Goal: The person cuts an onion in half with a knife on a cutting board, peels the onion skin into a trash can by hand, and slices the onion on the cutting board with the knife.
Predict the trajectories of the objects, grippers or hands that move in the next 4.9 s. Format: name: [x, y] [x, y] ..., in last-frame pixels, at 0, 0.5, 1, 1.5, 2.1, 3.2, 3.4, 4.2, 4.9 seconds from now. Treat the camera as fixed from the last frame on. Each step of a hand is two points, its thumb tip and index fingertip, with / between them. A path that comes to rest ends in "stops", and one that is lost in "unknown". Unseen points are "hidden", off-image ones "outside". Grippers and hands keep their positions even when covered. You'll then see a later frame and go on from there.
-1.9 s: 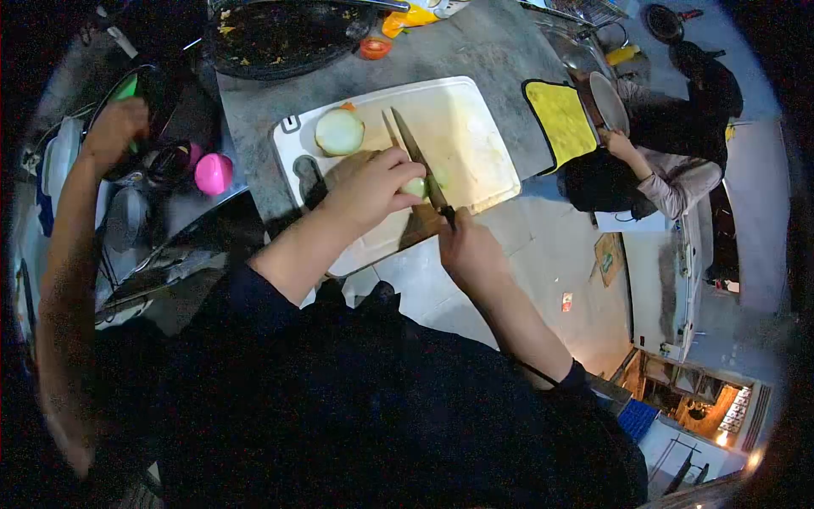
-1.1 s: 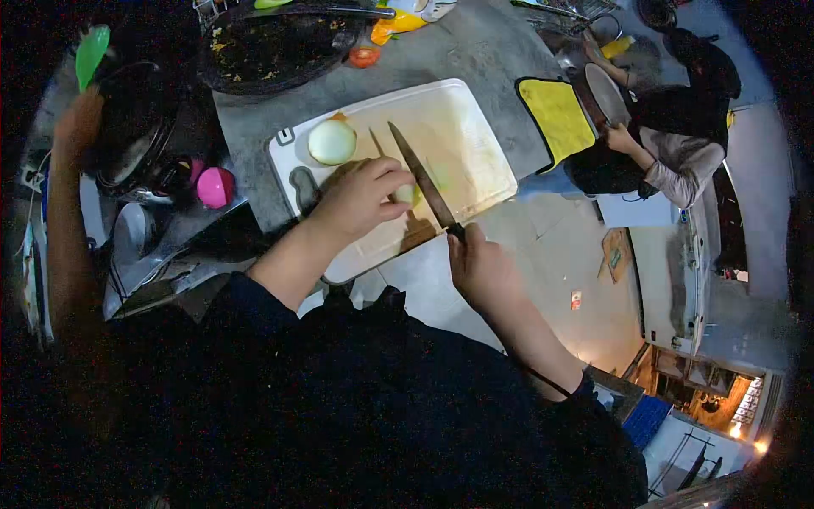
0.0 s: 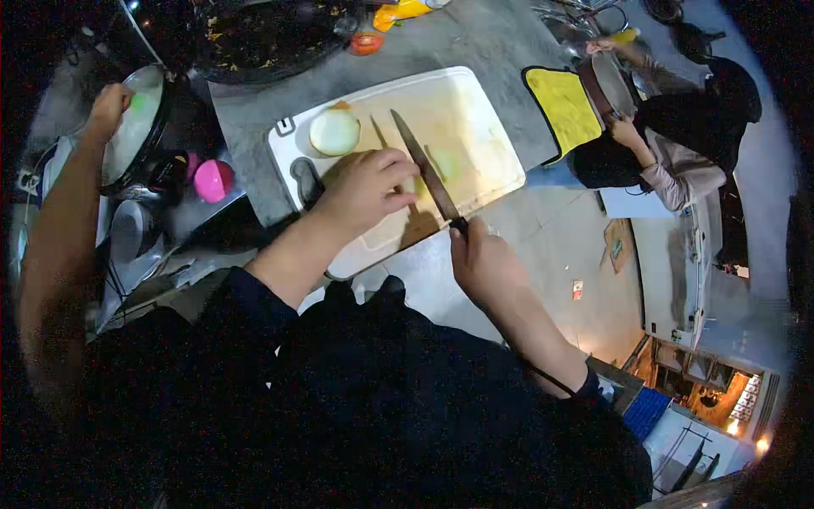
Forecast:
kitchen knife: [439, 192] [426, 190] [439, 196] [432, 203] [440, 193] [439, 195] [421, 179] [429, 184] [435, 190]
peeled onion half: [404, 185] [409, 184] [403, 186] [407, 186] [418, 197] [420, 193] [420, 190] [418, 185] [416, 183]
right hand: [454, 235]/[470, 240] [436, 228]/[451, 230] [460, 236]/[477, 237] [444, 238]/[460, 241] [456, 227]/[469, 218] [453, 228]/[467, 232] [435, 210]/[448, 219] [448, 212]/[458, 222] [458, 222]/[469, 230]

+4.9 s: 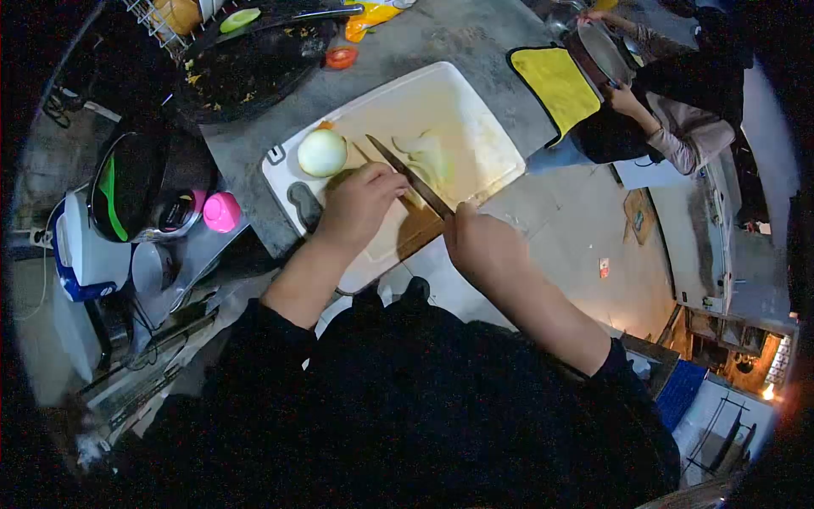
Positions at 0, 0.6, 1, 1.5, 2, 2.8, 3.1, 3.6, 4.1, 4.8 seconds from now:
kitchen knife: [426, 193] [422, 186] [421, 191] [423, 170] [417, 202] [470, 122] [411, 175] [390, 160] [383, 154] [383, 154]
peeled onion half: [404, 191] [402, 190] [402, 191] [409, 193] [439, 157] stops
onion half with brown tip: [322, 151] [322, 151] [322, 151] [322, 151] [322, 151] [381, 190] [376, 187] [389, 210] [447, 191] [595, 419]
left hand: [396, 193]/[402, 185] [392, 192]/[397, 185] [393, 195]/[396, 187] [394, 196]/[402, 185] [308, 174]/[283, 148] [405, 209]/[381, 161] [382, 187]/[382, 176] [354, 187]/[400, 191] [415, 165]/[457, 166] [618, 422]/[594, 427]
right hand: [453, 223]/[467, 229] [448, 212]/[461, 215] [441, 220]/[459, 224] [439, 196]/[448, 192] [451, 236]/[456, 221] [497, 142]/[503, 124] [452, 213]/[457, 203] [428, 200]/[424, 175] [465, 307]/[474, 295] [644, 427]/[638, 424]

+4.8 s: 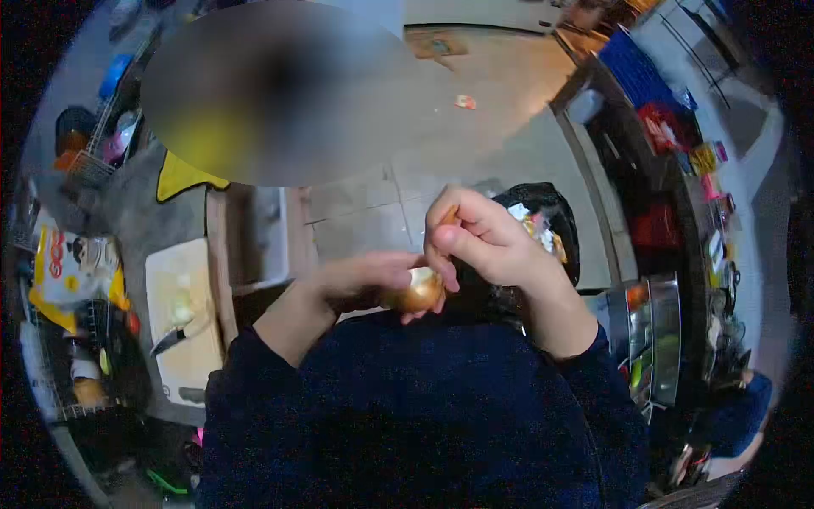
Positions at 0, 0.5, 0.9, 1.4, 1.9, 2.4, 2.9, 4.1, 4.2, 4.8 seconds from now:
onion half with brown tip: [417, 289] [554, 197] [588, 150] [614, 136] [614, 145] [611, 152] [598, 155] [540, 194] [519, 193] [370, 241]
brown onion skin: hidden hidden hidden hidden hidden hidden hidden [567, 184] [548, 173] hidden
left hand: [408, 274]/[450, 283] [557, 167]/[569, 198] [584, 120]/[602, 155] [615, 108]/[621, 142] [619, 118]/[623, 152] [616, 133]/[622, 158] [610, 168]/[607, 150] [553, 184]/[550, 193] [533, 185]/[530, 190] [381, 236]/[384, 227]
right hand: [439, 229]/[437, 234] [570, 213]/[566, 213] [611, 175]/[613, 166] [627, 152]/[634, 142] [624, 161]/[632, 153] [620, 171]/[632, 167] [614, 173]/[620, 169] [594, 181]/[590, 177] [566, 176]/[555, 174] [583, 186]/[587, 186]

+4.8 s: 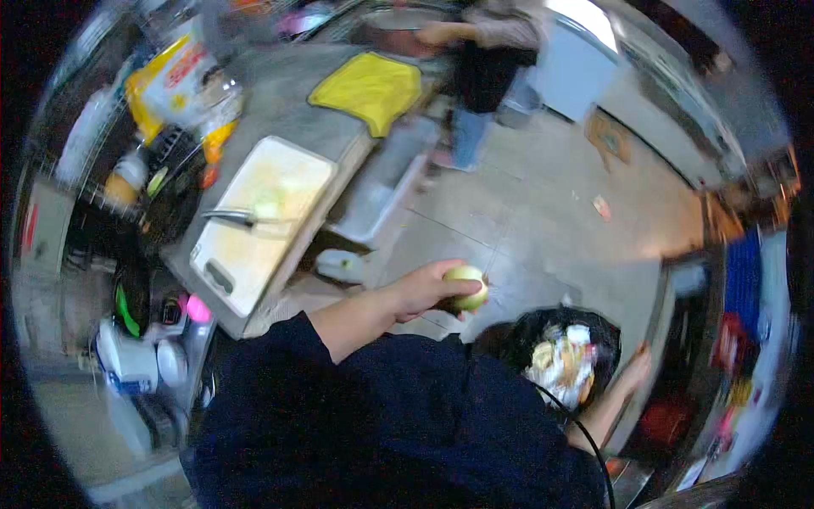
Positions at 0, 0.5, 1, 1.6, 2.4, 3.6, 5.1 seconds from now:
kitchen knife: [249, 220] [249, 220] [254, 230] [256, 250] [260, 249] [267, 247] [251, 247]
onion half with brown tip: [464, 288] [228, 254] [226, 254] [228, 255] [225, 254] [218, 261] [228, 260]
left hand: [478, 292]/[482, 285] [241, 260]/[230, 245] [232, 267]/[224, 245] [232, 266]/[228, 245] [228, 264]/[224, 244] [216, 263]/[214, 248] [234, 273]/[227, 253]
right hand: [640, 352]/[642, 353] [347, 233]/[341, 222] [262, 242]/[266, 231] [259, 265]/[275, 261] [259, 262]/[276, 260] [265, 260]/[272, 251] [252, 263]/[261, 260]

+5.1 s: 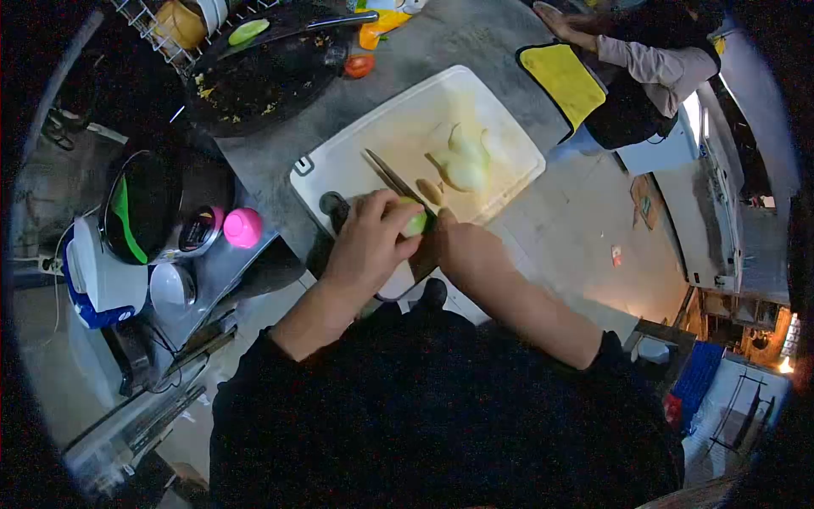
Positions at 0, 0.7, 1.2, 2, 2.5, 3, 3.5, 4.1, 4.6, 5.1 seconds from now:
kitchen knife: [417, 200] [540, 219] [641, 398] [608, 362] [479, 218] [490, 205] [477, 199] [489, 205] [464, 185] [475, 200]
onion half with brown tip: [407, 218] [432, 229] [450, 238] [450, 238] [432, 224] [455, 202] stops
small onion end piece: [431, 191] [440, 169] [579, 297] hidden hidden hidden hidden hidden hidden hidden
left hand: [413, 241]/[415, 210] [440, 213]/[443, 186] [584, 317]/[584, 302] [591, 321]/[613, 288] [439, 241]/[435, 208] [462, 221]/[462, 189] [462, 219]/[461, 191] stops
right hand: [442, 236]/[451, 235] [547, 251]/[558, 247] [627, 415]/[626, 417] [607, 377]/[608, 373] [502, 244]/[507, 237] [515, 232]/[522, 229] [504, 235]/[507, 228] [517, 244]/[519, 238] [489, 220]/[491, 215] [507, 244]/[509, 237]

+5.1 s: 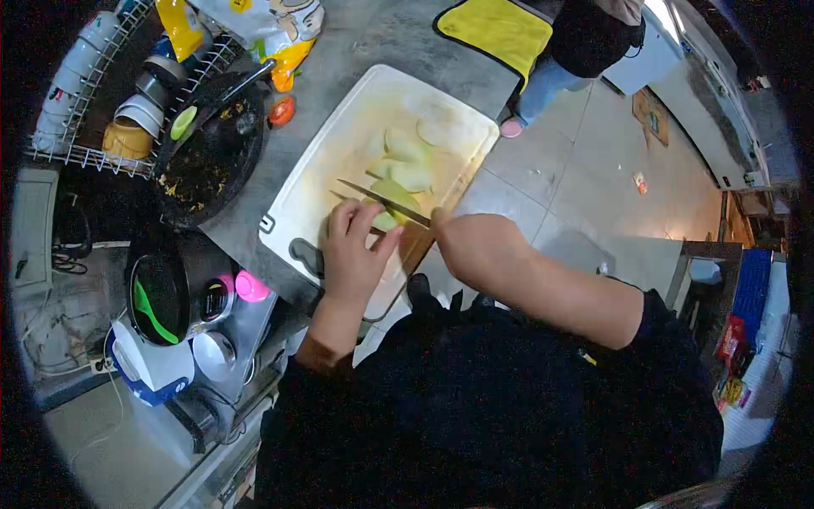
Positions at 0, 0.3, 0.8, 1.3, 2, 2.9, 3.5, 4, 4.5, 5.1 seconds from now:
kitchen knife: [401, 210] [386, 201] [397, 211] [397, 228] [397, 223] [391, 206] [443, 229] [423, 103] [463, 195] [463, 195]
onion half with brown tip: [383, 218] [384, 219] [381, 221] [378, 231] [375, 231] [340, 257] [343, 265] [346, 272] stops
left hand: [394, 232]/[378, 208] [394, 232]/[378, 209] [393, 233]/[377, 209] [388, 245]/[373, 221] [386, 243]/[370, 222] [362, 238]/[348, 216] unknown
right hand: [451, 243]/[454, 233] [425, 228]/[429, 218] [447, 243]/[450, 234] [439, 265]/[440, 252] [441, 258]/[443, 243] [417, 226]/[407, 195] [438, 241]/[437, 206] [431, 132]/[422, 103] unknown

